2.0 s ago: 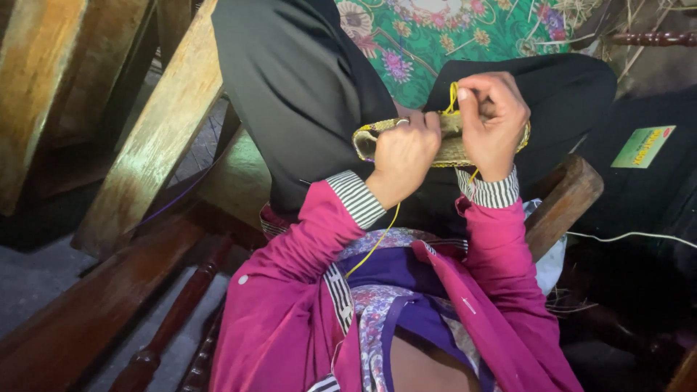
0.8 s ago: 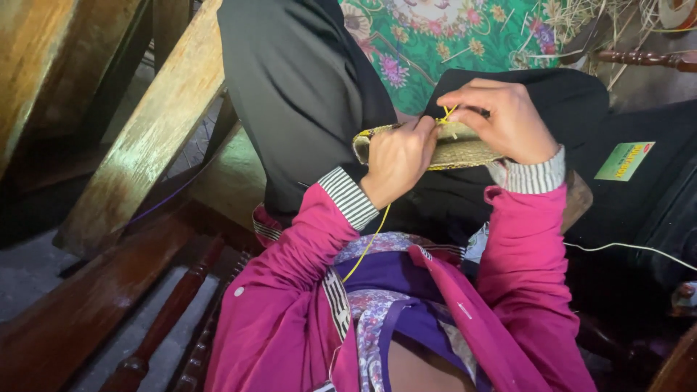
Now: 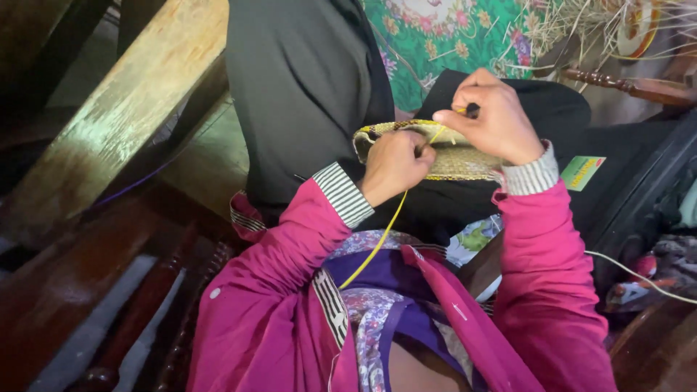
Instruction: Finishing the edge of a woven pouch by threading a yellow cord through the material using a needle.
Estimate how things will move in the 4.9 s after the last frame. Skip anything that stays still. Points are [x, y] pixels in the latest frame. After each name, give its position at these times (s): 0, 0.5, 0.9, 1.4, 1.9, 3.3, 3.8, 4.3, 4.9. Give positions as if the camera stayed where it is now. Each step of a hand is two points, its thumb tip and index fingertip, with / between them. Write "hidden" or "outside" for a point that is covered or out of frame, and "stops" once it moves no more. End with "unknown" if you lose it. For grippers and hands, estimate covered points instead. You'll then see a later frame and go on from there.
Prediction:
woven plaid pouch: [441, 152] [436, 152] [434, 154] [434, 153] [433, 156] [443, 109] [443, 173] [434, 174] [445, 178]
yellow cord: [388, 231] [422, 219] [391, 227] [387, 230] [384, 232] [416, 252] [434, 253] stops
left hand: [425, 154]/[418, 161] [442, 147]/[438, 150] [416, 170]/[409, 168] [424, 150]/[420, 153] [412, 156]/[411, 154] [453, 174]/[461, 156] [463, 142]/[477, 131] [427, 148]/[447, 144] [443, 178]/[448, 171]
right hand: [441, 118]/[460, 117] [451, 132]/[445, 96] [454, 130]/[453, 118] [455, 129]/[451, 130] [455, 134]/[454, 123] [451, 147]/[459, 131] [472, 164]/[472, 150] [462, 166]/[462, 155] [453, 174]/[452, 170]

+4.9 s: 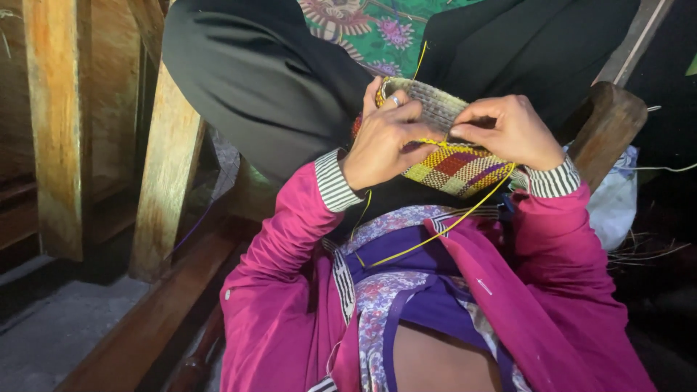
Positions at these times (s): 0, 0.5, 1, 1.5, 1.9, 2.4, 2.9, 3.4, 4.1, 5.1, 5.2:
woven plaid pouch: [446, 144] [450, 147] [430, 45] [441, 75] [455, 117] [432, 127] [436, 127] [432, 133] [425, 133] [374, 130] [374, 130]
yellow cord: [457, 222] [468, 215] [512, 164] [559, 141] [589, 127] [415, 50] [414, 104] [417, 113] [403, 185] [513, 154] [537, 147]
left hand: [438, 147]/[440, 137] [432, 159]/[439, 148] [402, 39]/[408, 25] [423, 93]/[423, 86] [426, 126]/[429, 112] [408, 153]/[399, 150] [400, 185]/[407, 121] [428, 172]/[417, 151] [442, 159]/[444, 155] [447, 213]/[476, 161] [449, 192]/[455, 194]
right hand: [460, 134]/[459, 130] [470, 128]/[463, 120] [548, 102]/[547, 96] unknown

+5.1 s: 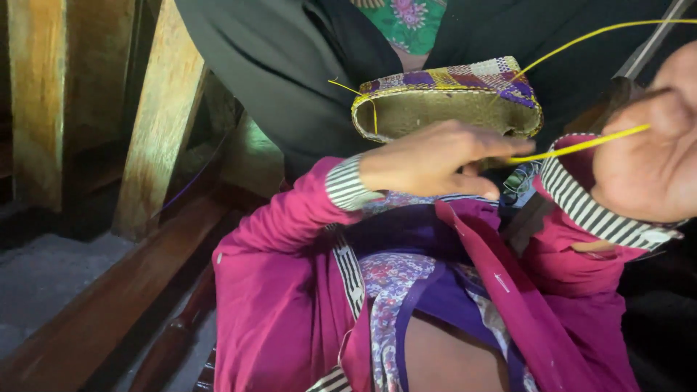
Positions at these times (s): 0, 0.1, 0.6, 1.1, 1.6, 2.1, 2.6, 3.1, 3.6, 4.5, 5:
woven plaid pouch: [446, 100] [446, 100] [446, 100] [454, 103] [456, 96] [457, 96] [458, 89] [466, 88] [469, 77] [471, 90] [465, 99]
yellow cord: [557, 148] [588, 143] [559, 80] [616, 102] [590, 36] [548, 81] [406, 157] [424, 145] [422, 112] [412, 156] [356, 136]
metal needle: hidden hidden hidden hidden hidden hidden [463, 121] [478, 117] [486, 99] [482, 126] [475, 136]
left hand: [486, 200]/[527, 148] [494, 178]/[500, 182] [496, 157]/[500, 154] [433, 147]/[436, 134] [442, 135]/[443, 128] [439, 135]/[443, 128] [443, 135]/[434, 124] [436, 130]/[428, 123] [434, 117]/[438, 109] [441, 129]/[443, 121] [439, 142]/[441, 142]

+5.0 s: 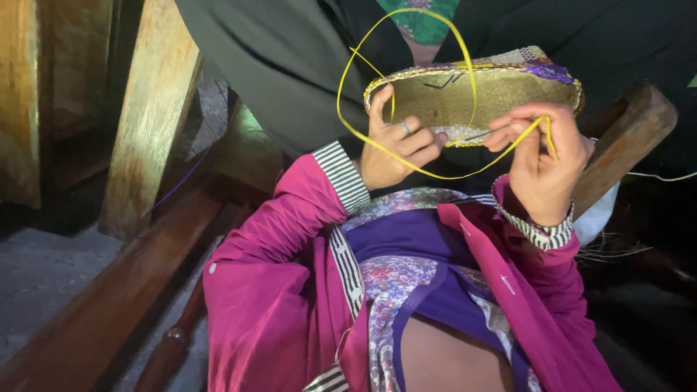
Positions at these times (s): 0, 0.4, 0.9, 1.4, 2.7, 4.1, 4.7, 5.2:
yellow cord: [354, 131] [341, 131] [319, 117] [345, 112] [342, 127] [390, 183] [340, 126] [338, 118]
metal needle: [479, 135] [469, 135] [467, 129] [465, 122] [482, 139] hidden hidden hidden
left hand: [439, 138]/[442, 139] [439, 136]/[436, 142] [449, 131]/[445, 132] [444, 128]/[442, 132] [454, 143]/[443, 149] [455, 136]/[444, 145] [465, 137]/[456, 139] [475, 133]/[465, 138]
right hand: [524, 124]/[519, 110] [513, 117]/[501, 106] [466, 101]/[460, 108] [494, 95]/[478, 90] [485, 129]/[491, 130] [480, 143]/[469, 149] [472, 137]/[476, 129] [475, 135]/[485, 125]

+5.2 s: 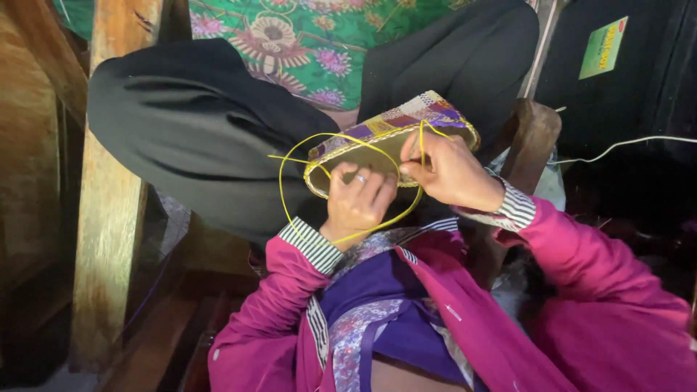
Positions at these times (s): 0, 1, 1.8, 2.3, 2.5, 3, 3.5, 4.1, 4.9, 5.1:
woven plaid pouch: [390, 142] [388, 142] [376, 134] [372, 124] [366, 119] [366, 117] [365, 117] [363, 111] [373, 114] [374, 109]
yellow cord: [282, 191] [271, 174] [282, 153] [280, 137] [265, 101] [258, 83] [274, 81] [302, 99] [322, 46] [299, 88]
metal needle: hidden [418, 139] [422, 118] [408, 105] [407, 97] [405, 98] [405, 98] [388, 83] hidden hidden
left hand: [395, 174]/[392, 178] [396, 167]/[393, 172] [390, 161]/[393, 151] [396, 158]/[386, 150] [383, 151]/[383, 145] [379, 146]/[381, 133] [378, 144]/[379, 132] [388, 140]/[371, 137] [392, 149]/[377, 145] [388, 150]/[386, 140]
right hand: [406, 169]/[411, 159] [408, 163]/[410, 158] [416, 145]/[414, 140] [407, 124]/[406, 117] [406, 123]/[402, 114] [408, 123]/[403, 113] [403, 121]/[400, 113] [400, 118]/[390, 107] [408, 135]/[393, 127] [407, 129]/[399, 120]

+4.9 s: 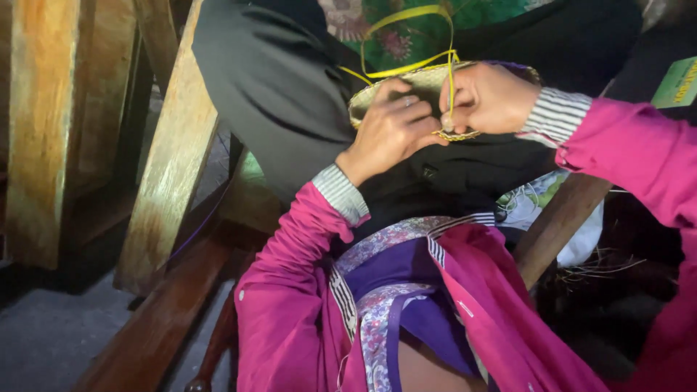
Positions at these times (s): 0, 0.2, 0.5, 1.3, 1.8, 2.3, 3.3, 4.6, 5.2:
woven plaid pouch: [438, 96] [441, 91] [439, 91] [444, 98] [442, 99] [454, 91] [441, 74] [433, 111] [421, 89]
yellow cord: [397, 17] [365, 55] [337, 45] [404, 19] [374, 47] [439, 70] [431, 72] [428, 83] [420, 217]
metal needle: hidden hidden hidden [469, 73] [457, 71] [445, 147] hidden hidden hidden
left hand: [447, 136]/[433, 129] [444, 136]/[444, 126] [439, 121]/[435, 119] [454, 126]/[432, 127] [438, 138]/[438, 126] [422, 134]/[426, 111] [424, 125]/[425, 116] [410, 169]/[418, 138] [417, 135]/[415, 117]
right hand: [459, 128]/[447, 117] [463, 122]/[458, 110] [455, 108]/[451, 106] [468, 106]/[464, 100] [465, 86]/[458, 95] [479, 109]/[491, 117] [419, 202]/[414, 169] [432, 139]/[427, 145] [454, 270]/[448, 265]

